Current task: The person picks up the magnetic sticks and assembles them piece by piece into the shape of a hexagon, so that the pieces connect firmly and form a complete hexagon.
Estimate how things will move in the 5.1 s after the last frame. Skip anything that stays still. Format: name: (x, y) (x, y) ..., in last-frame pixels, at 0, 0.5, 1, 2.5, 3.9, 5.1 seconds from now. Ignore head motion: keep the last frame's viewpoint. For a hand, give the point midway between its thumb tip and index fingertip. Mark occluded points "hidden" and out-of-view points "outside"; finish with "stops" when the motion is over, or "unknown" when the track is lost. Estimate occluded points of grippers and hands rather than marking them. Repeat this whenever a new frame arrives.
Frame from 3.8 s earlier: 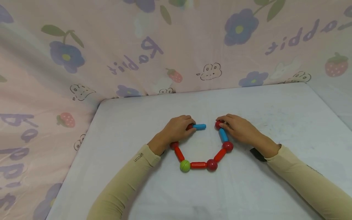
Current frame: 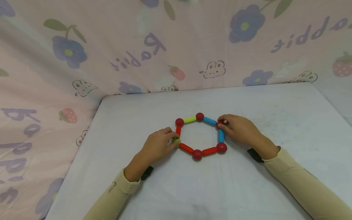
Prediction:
colorful magnetic stick and ball hexagon: (199, 135) (196, 135) (196, 135) (195, 134) (196, 126) (202, 116)
left hand: (180, 143) (178, 142) (176, 142) (172, 140) (174, 128) (180, 118)
right hand: (221, 125) (219, 132) (221, 134) (221, 133) (224, 126) (227, 116)

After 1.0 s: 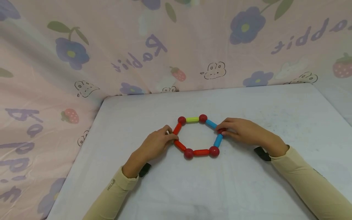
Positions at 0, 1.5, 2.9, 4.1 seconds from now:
colorful magnetic stick and ball hexagon: (197, 136) (196, 135) (197, 127) (203, 117)
left hand: (177, 142) (173, 141) (174, 128) (181, 118)
right hand: (222, 134) (222, 134) (224, 127) (227, 117)

